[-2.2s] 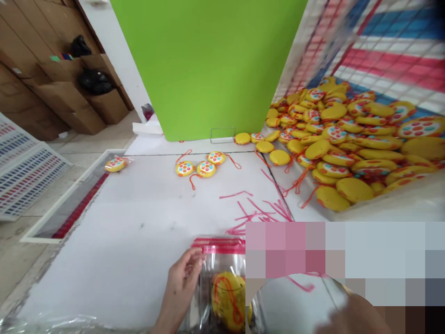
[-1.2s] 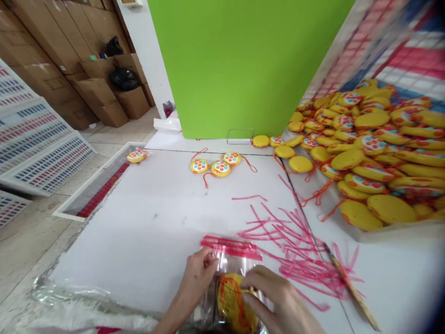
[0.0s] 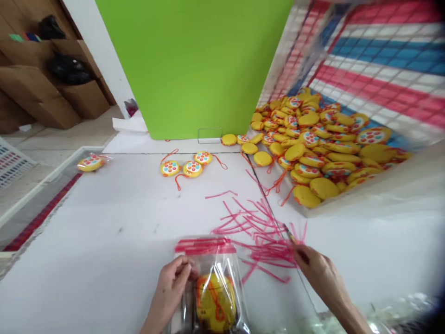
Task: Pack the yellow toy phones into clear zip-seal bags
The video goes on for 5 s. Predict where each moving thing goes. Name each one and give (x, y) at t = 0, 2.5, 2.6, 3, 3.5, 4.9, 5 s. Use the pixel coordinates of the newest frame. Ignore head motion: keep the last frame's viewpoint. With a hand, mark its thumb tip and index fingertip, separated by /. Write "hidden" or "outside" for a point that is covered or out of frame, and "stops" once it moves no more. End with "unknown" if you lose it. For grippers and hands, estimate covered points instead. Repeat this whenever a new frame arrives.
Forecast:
yellow toy phone: (193, 169) (196, 181) (198, 192) (199, 251) (227, 232) (209, 255) (212, 262)
clear bag with pink strip: hidden hidden hidden hidden (213, 281) (216, 303) (214, 305)
left hand: (193, 264)/(195, 266) (196, 166)/(205, 176) (198, 175)/(210, 187) (193, 230)/(207, 235) (211, 275)/(213, 263) (211, 277)/(216, 277) (205, 282)/(209, 285)

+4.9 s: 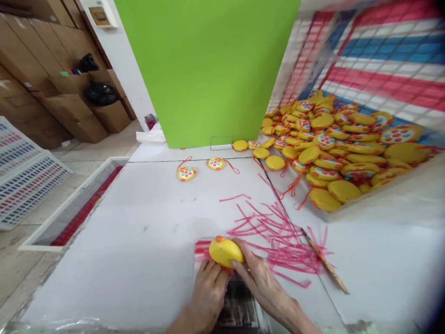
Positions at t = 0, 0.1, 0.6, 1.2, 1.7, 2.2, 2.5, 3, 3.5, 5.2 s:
yellow toy phone: (225, 252) (228, 260) (232, 279) (231, 306) (231, 300) (231, 301) (231, 301) (231, 300) (229, 299) hidden
yellow toy phone: (186, 173) (186, 173) (186, 173) (186, 173) (186, 173) (186, 173) (186, 173) (186, 173) (186, 173) (200, 203)
left hand: (227, 274)/(233, 275) (223, 277)/(226, 281) (213, 254)/(212, 265) (217, 262)/(222, 269) (209, 263)/(214, 266) (210, 266)/(215, 268) (206, 264)/(209, 269) (206, 265)/(207, 269) (201, 267)/(202, 270) (196, 208)/(201, 199)
right hand: (236, 259)/(231, 239) (237, 263)/(230, 242) (238, 267)/(232, 271) (219, 258)/(216, 267) (255, 248)/(251, 250) (234, 253)/(230, 257) (309, 254)/(308, 256) (251, 265)/(247, 262) (244, 263)/(242, 258) (231, 237)/(225, 232)

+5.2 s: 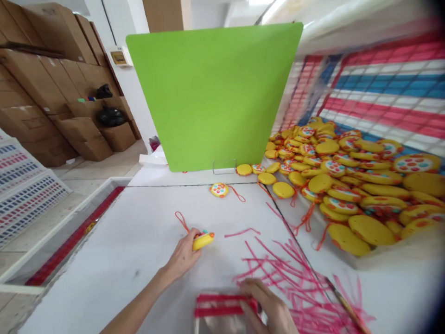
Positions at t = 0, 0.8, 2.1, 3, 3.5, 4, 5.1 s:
yellow toy phone: (203, 241) outside outside outside outside outside outside
left hand: (198, 249)/(204, 237) outside outside/(231, 327) outside (224, 332)/outside outside outside
right hand: (244, 298)/(234, 290) outside outside outside/(244, 311) outside outside (290, 323)/(278, 319)

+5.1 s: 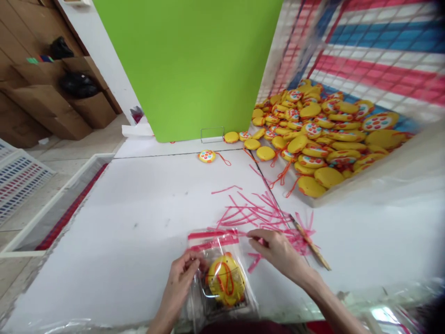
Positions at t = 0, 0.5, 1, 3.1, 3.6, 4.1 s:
clear bag with pink strip: (222, 276) (224, 278) (221, 286) hidden hidden hidden
yellow toy phone: (207, 156) (207, 156) (207, 156) (207, 157) (211, 193) (224, 236)
left hand: (202, 258)/(205, 261) (201, 257)/(202, 259) (198, 263)/(194, 271) (204, 169)/(205, 159) (203, 205)/(210, 192) (191, 249)/(189, 246)
right hand: (257, 239)/(249, 239) (239, 248)/(237, 242) (246, 259)/(238, 261) (212, 221)/(210, 221) (240, 218)/(234, 202) (226, 241)/(222, 223)

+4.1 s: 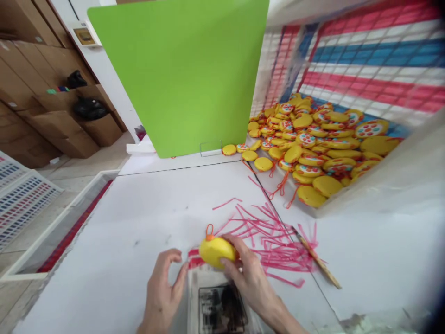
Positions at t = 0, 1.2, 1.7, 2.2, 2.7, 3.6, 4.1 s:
yellow toy phone: (218, 251) (217, 237) (226, 215) (221, 271) (211, 268) (211, 318) (211, 320)
clear bag with pink strip: (221, 301) (223, 299) (223, 298) (222, 310) (220, 309) (215, 308) (215, 315)
left hand: (189, 265)/(188, 262) (216, 277)/(222, 271) (218, 285)/(222, 268) (216, 281)/(224, 276) (209, 294)/(216, 292) (200, 265)/(203, 275) (205, 271)/(210, 283)
right hand: (225, 256)/(221, 237) (230, 236)/(230, 232) (234, 215)/(236, 214) (238, 267)/(228, 256) (231, 272)/(223, 250) (220, 273)/(223, 282) (209, 270)/(206, 276)

